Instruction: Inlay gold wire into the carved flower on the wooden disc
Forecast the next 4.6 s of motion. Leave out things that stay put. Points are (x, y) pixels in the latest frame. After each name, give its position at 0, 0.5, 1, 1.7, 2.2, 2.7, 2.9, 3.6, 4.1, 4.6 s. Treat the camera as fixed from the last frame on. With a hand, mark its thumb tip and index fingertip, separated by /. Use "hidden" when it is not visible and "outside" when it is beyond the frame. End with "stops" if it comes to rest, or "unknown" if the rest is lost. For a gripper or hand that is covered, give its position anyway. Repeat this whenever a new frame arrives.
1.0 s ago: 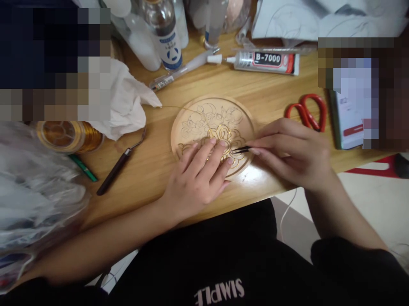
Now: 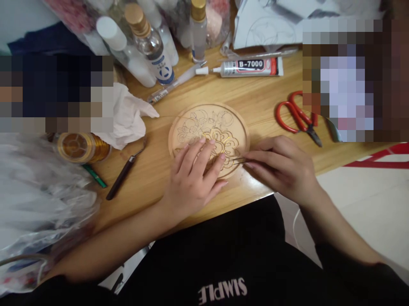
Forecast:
black tweezers: (249, 159) (247, 160) (248, 158) (281, 152) (262, 156) (263, 152) stops
right hand: (247, 163)/(241, 155) (242, 165)/(238, 158) (240, 165)/(236, 159) (274, 149)/(267, 143) (255, 154)/(248, 148) (257, 151)/(251, 148) stops

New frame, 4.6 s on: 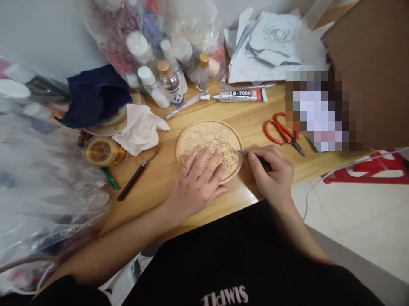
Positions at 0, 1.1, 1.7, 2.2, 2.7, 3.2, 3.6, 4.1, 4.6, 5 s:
black tweezers: (256, 157) (202, 124) (230, 116) (236, 115) (238, 119) (235, 122) (240, 118) (239, 112) (236, 113) (238, 119)
thin gold wire strand: hidden hidden hidden (213, 122) (213, 123) (206, 130) (206, 120) (206, 121) (204, 121) (210, 130)
left hand: (227, 186)/(225, 168) (202, 164)/(203, 167) (197, 133)/(192, 142) (203, 132)/(195, 137) (209, 132)/(207, 140) (199, 140)/(198, 145) (194, 138)/(200, 137) (183, 138)/(191, 134) (184, 134)/(192, 142) (199, 141)/(203, 143)
right hand: (251, 156)/(245, 155) (198, 133)/(205, 137) (222, 119)/(226, 125) (227, 118)/(224, 120) (223, 121)/(217, 123) (222, 127)/(217, 125) (223, 120)/(217, 124) (226, 113)/(223, 118) (227, 118)/(221, 115) (226, 124)/(219, 125)

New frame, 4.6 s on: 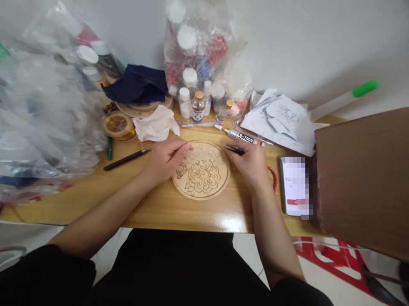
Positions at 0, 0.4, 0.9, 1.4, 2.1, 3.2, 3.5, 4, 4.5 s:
black tweezers: (235, 150) (233, 155) (235, 149) (231, 153) (230, 148) (242, 131) (241, 128) (238, 127) (235, 127)
thin gold wire strand: (208, 143) (209, 151) (204, 134) (204, 141) (201, 141) (221, 130) (221, 130) hidden hidden
left hand: (188, 145)/(191, 153) (197, 155)/(199, 158) (178, 138)/(183, 138) (186, 145)/(190, 146) (176, 137)/(173, 132) (173, 105)/(199, 121) (187, 104)/(210, 120) (195, 115)/(207, 127) (197, 118)/(204, 129)
right hand: (227, 149)/(224, 145) (223, 154)/(218, 151) (225, 148)/(232, 158) (222, 153)/(231, 162) (218, 149)/(231, 159) (230, 131)/(219, 131) (226, 128)/(216, 129) (227, 135)/(236, 142) (224, 135)/(233, 143)

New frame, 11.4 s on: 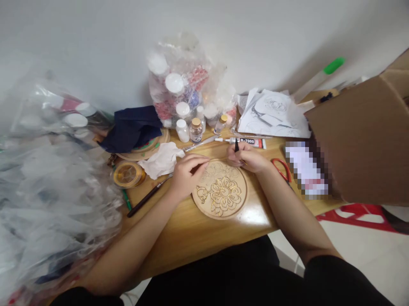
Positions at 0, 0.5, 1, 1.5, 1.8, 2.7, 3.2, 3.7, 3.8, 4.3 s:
black tweezers: (237, 149) (234, 148) (232, 149) (231, 149) (234, 147) (240, 140) (239, 141) stops
thin gold wire strand: (219, 159) (217, 159) (216, 160) (212, 151) (215, 156) hidden hidden hidden hidden (221, 147)
left hand: (207, 163)/(211, 162) (208, 164)/(206, 170) (206, 163)/(201, 172) (200, 156)/(200, 153) (201, 158)/(202, 155) (188, 154)/(193, 148) (178, 146)/(200, 146) (180, 145)/(199, 146) stops
right hand: (230, 159)/(236, 160) (223, 158)/(230, 158) (220, 157)/(230, 162) (219, 156)/(228, 162) (222, 153)/(231, 159) (230, 146)/(239, 154) (228, 145)/(237, 155) (226, 146)/(233, 152) (227, 145)/(234, 152) (226, 146)/(236, 154)

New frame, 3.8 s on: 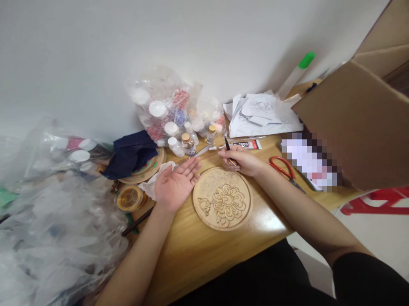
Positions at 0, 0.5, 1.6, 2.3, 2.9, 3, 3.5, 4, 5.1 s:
black tweezers: (228, 149) (227, 149) (227, 150) (226, 150) (226, 150) (226, 150) (226, 151) (223, 155) (224, 156)
thin gold wire strand: hidden (213, 156) (212, 157) (214, 159) (214, 160) (213, 160) (212, 160) (206, 167) (205, 160)
left hand: (174, 161)/(194, 159) (174, 162)/(191, 160) (177, 166)/(191, 164) (179, 167)/(191, 164) (179, 166)/(191, 164) (178, 165)/(191, 164) (180, 164)/(191, 164) (194, 170)/(194, 167) (196, 176)/(195, 167)
right hand: (218, 153)/(227, 159) (217, 155)/(230, 160) (216, 156)/(225, 161) (215, 158)/(226, 162) (216, 159)/(228, 162) (215, 159)/(228, 162) (215, 159)/(227, 162) (212, 165)/(225, 168) (213, 158)/(220, 171)

